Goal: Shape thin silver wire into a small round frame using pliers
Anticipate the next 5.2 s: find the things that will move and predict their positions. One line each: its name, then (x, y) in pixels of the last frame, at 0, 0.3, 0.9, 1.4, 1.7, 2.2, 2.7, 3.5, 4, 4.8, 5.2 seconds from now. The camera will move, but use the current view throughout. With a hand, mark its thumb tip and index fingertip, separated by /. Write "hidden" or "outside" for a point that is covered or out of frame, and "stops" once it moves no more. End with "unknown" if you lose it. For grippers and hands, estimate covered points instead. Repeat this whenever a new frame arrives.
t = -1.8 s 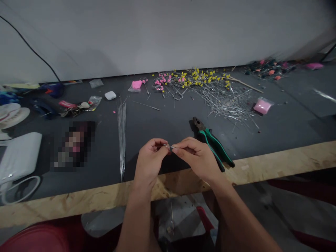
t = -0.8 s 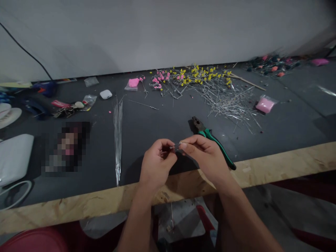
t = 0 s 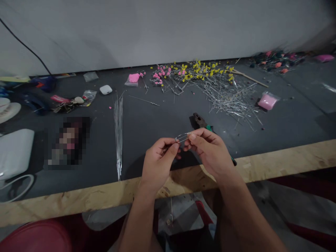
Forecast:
small round silver wire frame: (182, 139) (184, 141) (183, 138) (183, 140) (183, 140) (181, 140) (180, 141) (183, 139) (184, 140) (183, 142) (188, 146)
left hand: (179, 144)/(179, 143) (180, 149)/(181, 149) (177, 146)/(179, 144) (179, 148)/(179, 146) (178, 148)/(179, 147) (177, 147)/(177, 146) (176, 146)/(174, 149) (177, 145)/(177, 144) (179, 147)/(178, 146) (178, 145)/(177, 145) (185, 153)/(183, 150)
right hand: (189, 137)/(190, 138) (190, 136)/(191, 139) (190, 135)/(191, 138) (189, 136)/(189, 140) (189, 136)/(189, 140) (187, 137)/(187, 139) (186, 139)/(186, 140) (190, 136)/(190, 138) (190, 136)/(191, 139) (189, 139)/(190, 140) (195, 142)/(194, 141)

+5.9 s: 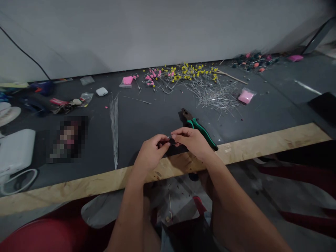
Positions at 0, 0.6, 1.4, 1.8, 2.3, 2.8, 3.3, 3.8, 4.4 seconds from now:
small round silver wire frame: (172, 140) (170, 139) (172, 142) (170, 138) (170, 142) (175, 148) (178, 148) (178, 139) (176, 135)
left hand: (169, 143)/(171, 141) (168, 145)/(172, 140) (171, 146)/(166, 127) (172, 144)/(169, 137) (173, 150)/(172, 137) (172, 151)/(168, 128) (176, 151)/(174, 130) (173, 146)/(170, 132) (176, 146)/(178, 139)
right hand: (172, 136)/(171, 134) (172, 134)/(170, 133) (175, 137)/(172, 136) (175, 136)/(172, 134) (175, 141)/(171, 140) (180, 146)/(176, 145) (184, 147)/(182, 149) (184, 136)/(182, 135) (183, 132)/(181, 130)

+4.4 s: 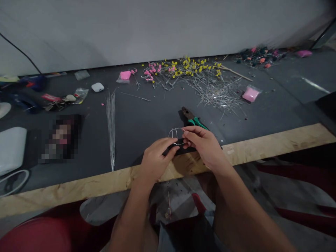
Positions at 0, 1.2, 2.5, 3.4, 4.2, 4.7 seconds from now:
small round silver wire frame: (176, 137) (175, 138) (168, 137) (159, 136) (157, 134) (158, 133)
green and black pliers: (196, 122) (196, 122) (196, 122) (199, 129) (198, 119) (198, 119)
left hand: (177, 147)/(178, 140) (173, 148)/(178, 148) (164, 146)/(168, 145) (160, 142)/(153, 130) (157, 139)/(153, 128) (156, 139)/(153, 128)
right hand: (184, 133)/(182, 130) (177, 145)/(182, 142) (175, 135)/(175, 132) (196, 136)/(198, 127) (162, 108)/(164, 97) (168, 127)/(166, 114)

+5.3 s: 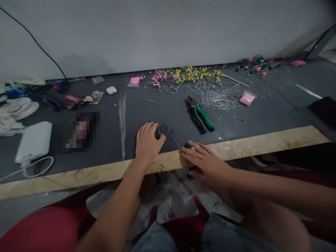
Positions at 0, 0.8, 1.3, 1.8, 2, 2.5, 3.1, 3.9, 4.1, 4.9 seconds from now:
small round silver wire frame: (163, 130) (163, 131) (163, 130) (162, 130) (162, 131) (163, 131) (161, 131) (167, 132) (172, 137) (174, 139)
short straight silver wire piece: (176, 142) (169, 138) (169, 139) (169, 139) (169, 139) (169, 139) (175, 138) (173, 132) (168, 135) (174, 135)
left hand: (160, 134)/(158, 124) (160, 134)/(159, 127) (160, 134)/(159, 126) (160, 134)/(159, 127) (160, 134)/(159, 127) (161, 134)/(158, 124) (163, 134)/(160, 126) (167, 128)/(165, 125) (169, 133)/(168, 131) (171, 137)/(174, 132)
right hand: (190, 172)/(180, 155) (186, 159)/(170, 139) (185, 160)/(168, 134) (185, 157)/(167, 135) (184, 155)/(167, 135) (183, 154)/(166, 136) (174, 147)/(172, 119) (170, 144)/(171, 117) (167, 150)/(167, 120) (175, 152)/(171, 124)

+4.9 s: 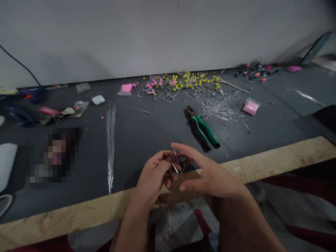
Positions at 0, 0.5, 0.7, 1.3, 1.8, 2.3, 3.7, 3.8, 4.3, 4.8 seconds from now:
small round silver wire frame: (177, 166) (178, 168) (180, 164) (178, 151) (181, 152) (182, 151) (179, 151) stops
short straight silver wire piece: (178, 163) (178, 170) (178, 166) (178, 153) (181, 153) (181, 151) (179, 152) stops
left hand: (174, 163)/(176, 156) (178, 158)/(178, 160) (178, 154)/(177, 157) (173, 147)/(170, 147) (174, 148)/(174, 146) (175, 148)/(175, 145) (170, 148)/(172, 147) stops
right hand: (180, 190)/(173, 146) (184, 192)/(171, 149) (187, 181)/(173, 145) (190, 146)/(187, 141) (188, 145)/(183, 146) (189, 145)/(185, 146) (189, 146)/(186, 147) (190, 146)/(187, 147) (188, 147)/(184, 147) (188, 147)/(183, 149)

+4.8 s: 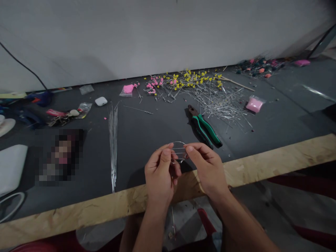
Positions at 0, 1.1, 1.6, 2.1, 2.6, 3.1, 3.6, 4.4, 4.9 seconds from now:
short straight silver wire piece: (178, 153) (179, 152) (177, 153) (176, 154) (173, 151) (171, 153) (175, 154) (172, 153) (168, 151)
left hand: (169, 148)/(172, 146) (170, 146)/(173, 146) (168, 147)/(171, 146) (167, 147)/(170, 148) (167, 148)/(169, 148) (166, 147)/(169, 151) (173, 150)/(175, 154) (169, 149)/(170, 152) (168, 149)/(169, 150)
right hand: (188, 147)/(183, 149) (189, 147)/(185, 148) (187, 147)/(184, 149) (186, 149)/(183, 150) (186, 150)/(182, 152) (184, 156)/(184, 158) (183, 156)/(181, 160) (178, 155)/(184, 161) (176, 151)/(177, 151)

